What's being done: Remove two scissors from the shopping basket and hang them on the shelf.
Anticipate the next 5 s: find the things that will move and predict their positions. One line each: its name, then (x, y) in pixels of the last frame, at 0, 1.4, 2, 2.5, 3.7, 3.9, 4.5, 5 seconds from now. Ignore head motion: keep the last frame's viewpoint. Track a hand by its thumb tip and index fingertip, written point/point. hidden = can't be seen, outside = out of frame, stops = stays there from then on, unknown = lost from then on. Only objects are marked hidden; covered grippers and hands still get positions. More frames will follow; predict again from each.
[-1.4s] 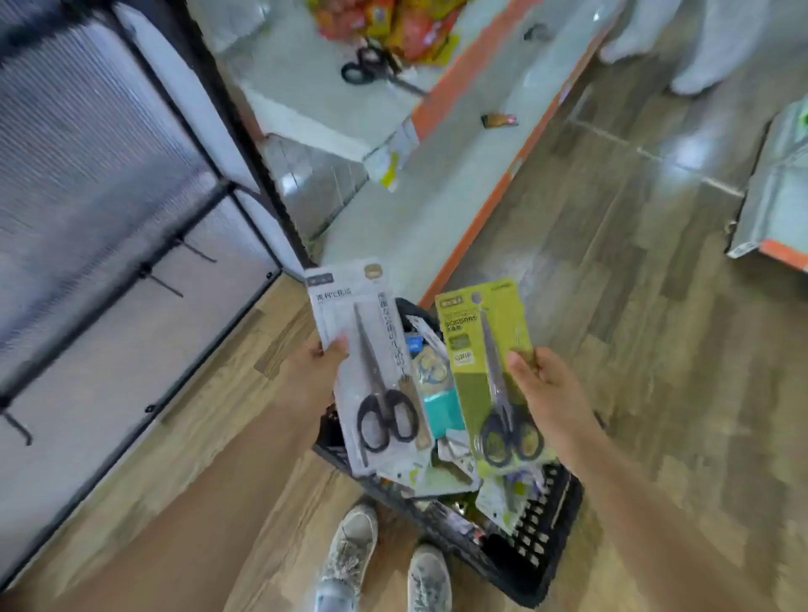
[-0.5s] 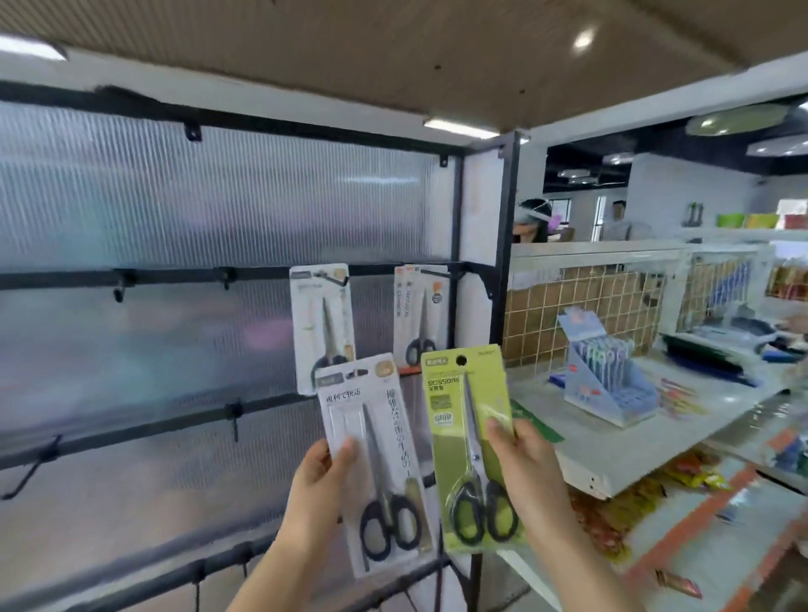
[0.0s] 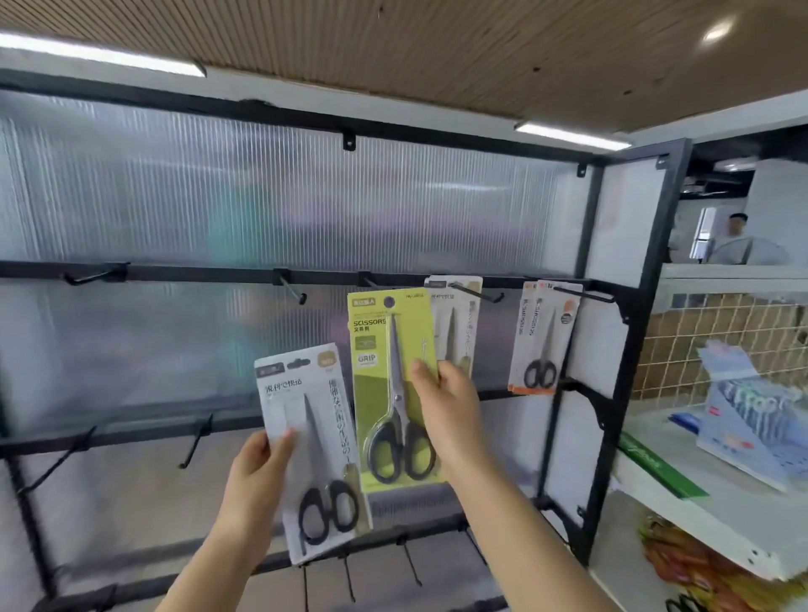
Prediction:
scissors in green card pack: (395, 389) (366, 329) (366, 332) (366, 332) (366, 332) (366, 332) hidden hidden
black scissors in white card pack with grey label: (312, 452) (314, 433) (477, 427) (508, 377) (452, 336) (453, 338) hidden hidden
left hand: (293, 426)/(304, 436) (292, 410)/(301, 424) (455, 415)/(459, 418) (487, 414)/(491, 415) (428, 374)/(413, 375) (451, 396)/(444, 401) outside outside
right hand: (415, 353)/(415, 378) (381, 327)/(382, 340) (493, 350)/(489, 362) (520, 293)/(515, 308) (482, 289)/(482, 293) (509, 325)/(510, 318) outside outside

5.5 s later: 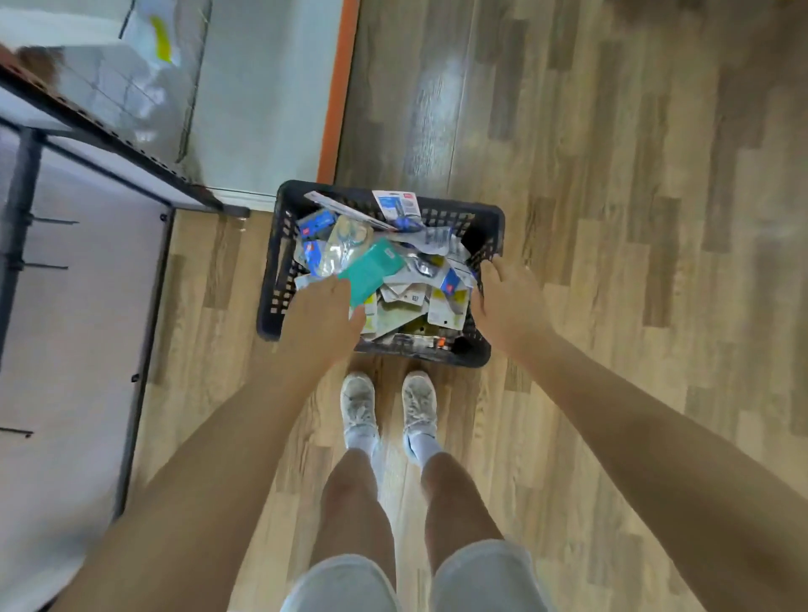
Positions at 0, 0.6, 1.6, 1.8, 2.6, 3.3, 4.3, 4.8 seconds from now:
black scissors in white and orange pack: hidden hidden (452, 255) (446, 264) (425, 292) (427, 280) (412, 255) (321, 116)
grey scissors in blue-topped tapered pouch: (424, 240) (424, 240) (431, 247) (413, 228) (370, 271) (358, 267) (330, 245) (139, 135)
left hand: (358, 301)/(343, 292) (383, 292)/(375, 284) (410, 253)/(412, 243) (397, 249)/(388, 238) (364, 308)/(343, 294) (356, 296)/(353, 296) (349, 272)/(327, 271) (212, 175)/(228, 165)
right hand: (472, 284)/(483, 258) (446, 294)/(453, 277) (466, 270)/(460, 272) (455, 275)/(450, 273) (430, 313)/(432, 315) (440, 290)/(416, 263) (413, 247)/(414, 252) (318, 78)/(322, 98)

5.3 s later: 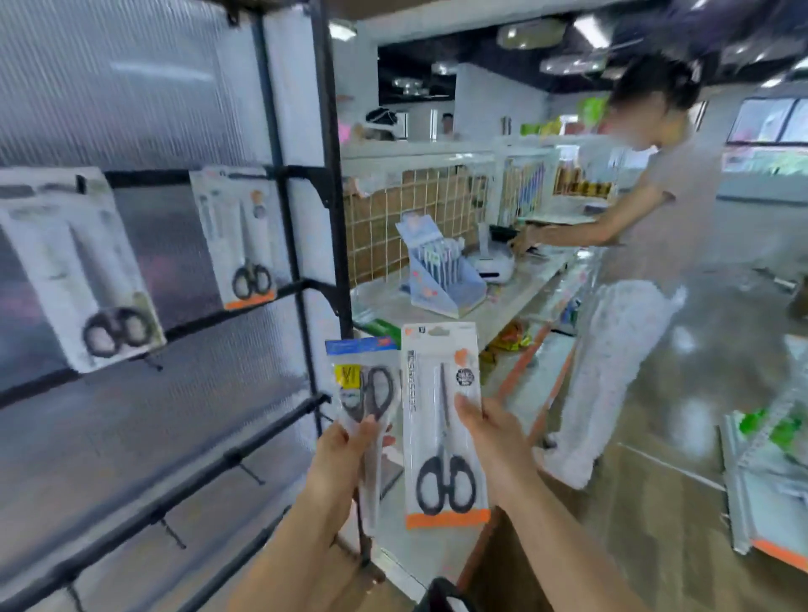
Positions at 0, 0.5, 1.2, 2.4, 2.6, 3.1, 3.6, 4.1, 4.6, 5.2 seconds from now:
black scissors in white and orange pack: (443, 424) (327, 334) (315, 247) (313, 258) (299, 254) (254, 234) stops
grey scissors in blue-topped tapered pouch: (366, 404) (249, 329) (235, 260) (218, 275) (215, 279) (185, 288) (196, 302) outside outside outside
left hand: (373, 421)/(383, 429) (257, 343)/(270, 341) (236, 264)/(247, 266) (224, 280)/(232, 282) (220, 285)/(228, 286) (188, 293)/(196, 291) (201, 313)/(206, 307) outside/(11, 437) outside outside
right hand: (456, 396)/(450, 411) (338, 302)/(333, 316) (319, 215)/(320, 236) (309, 225)/(303, 235) (298, 224)/(294, 236) (263, 218)/(262, 231) (256, 241)/(253, 254) outside outside outside

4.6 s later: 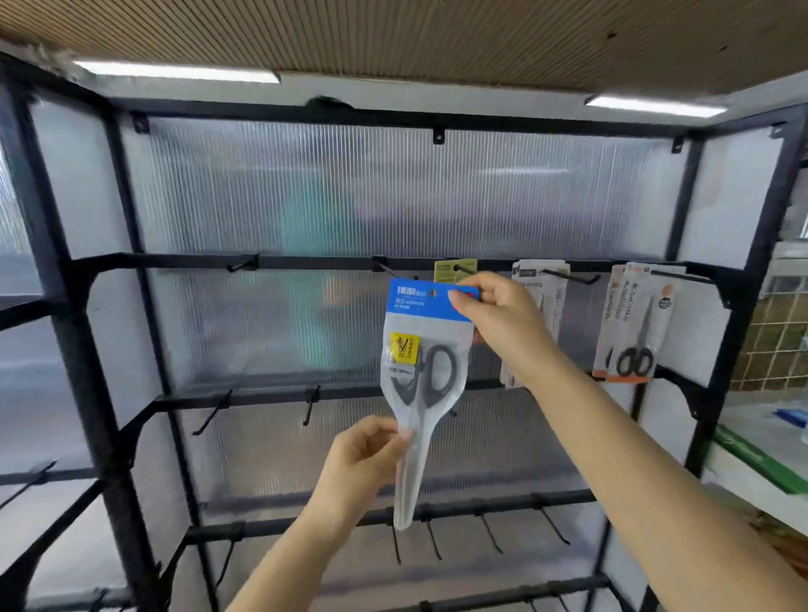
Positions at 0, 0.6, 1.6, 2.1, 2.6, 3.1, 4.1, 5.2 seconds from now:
grey scissors in blue-topped tapered pouch: (422, 379) (407, 353) (382, 324) stops
left hand: (409, 433)/(417, 438) (401, 400)/(409, 403) (376, 356)/(379, 365) (367, 354)/(361, 352) (534, 491)/(529, 450) outside outside outside
right hand: (450, 289)/(449, 291) (427, 276)/(423, 283) (397, 266)/(396, 271) (414, 301)/(423, 270) (578, 505)/(609, 464) outside outside outside

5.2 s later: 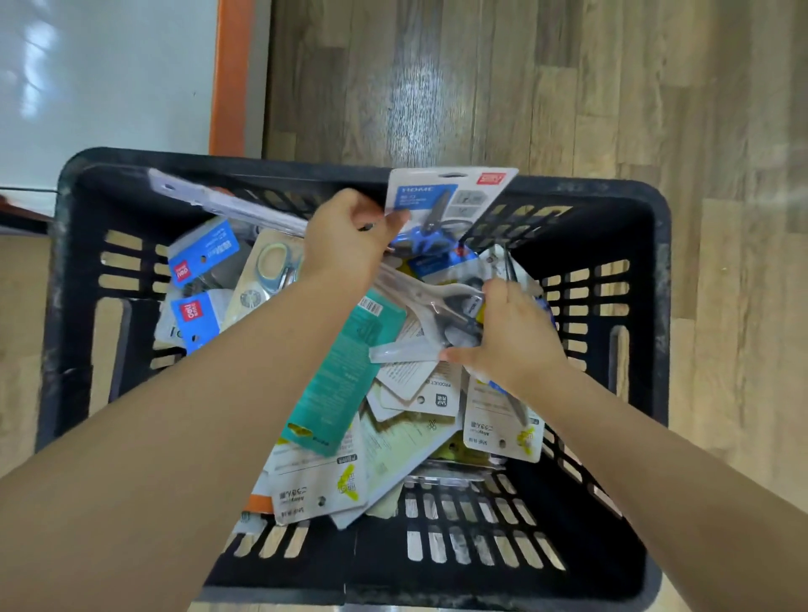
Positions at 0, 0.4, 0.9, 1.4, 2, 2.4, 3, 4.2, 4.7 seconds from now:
grey scissors in blue-topped tapered pouch: (457, 338) (449, 342) (491, 401) hidden hidden hidden hidden hidden hidden
blue-handled scissors in white card pack: (439, 217) (480, 224) (439, 148) hidden hidden hidden hidden hidden hidden
left hand: (402, 204)/(384, 213) (448, 229)/(430, 216) (405, 186)/(415, 183) unknown
right hand: (438, 349)/(478, 289) (434, 330)/(467, 297) (485, 400)/(499, 397) unknown

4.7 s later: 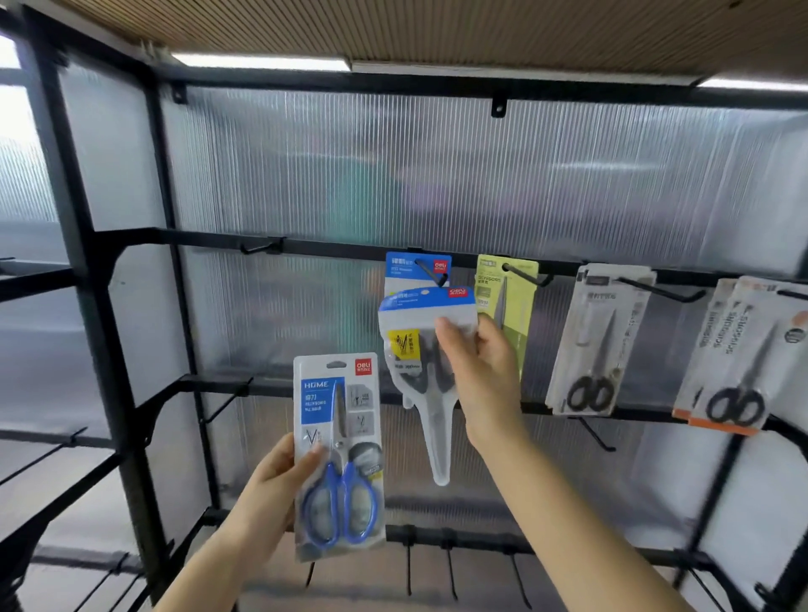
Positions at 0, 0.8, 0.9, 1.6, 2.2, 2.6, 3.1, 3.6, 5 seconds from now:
grey scissors in blue-topped tapered pouch: (429, 368) (439, 373) (442, 367) (434, 355) (419, 323) (414, 318) stops
blue-handled scissors in white card pack: (338, 454) (337, 450) (341, 449) (338, 439) (332, 427) (295, 416) (234, 330) (247, 329) hidden
left hand: (328, 451)/(338, 435) (325, 443)/(335, 430) (328, 442)/(337, 430) (324, 429)/(334, 416) (315, 419)/(326, 405) (278, 411)/(294, 396) (204, 365)/(228, 368) (215, 353)/(231, 358) outside
right hand: (436, 324)/(437, 327) (454, 314)/(449, 327) (457, 307)/(455, 326) (449, 292)/(445, 324) (434, 281)/(440, 295) (323, 318)/(324, 322) (238, 242)/(243, 242) (258, 245)/(264, 248) outside

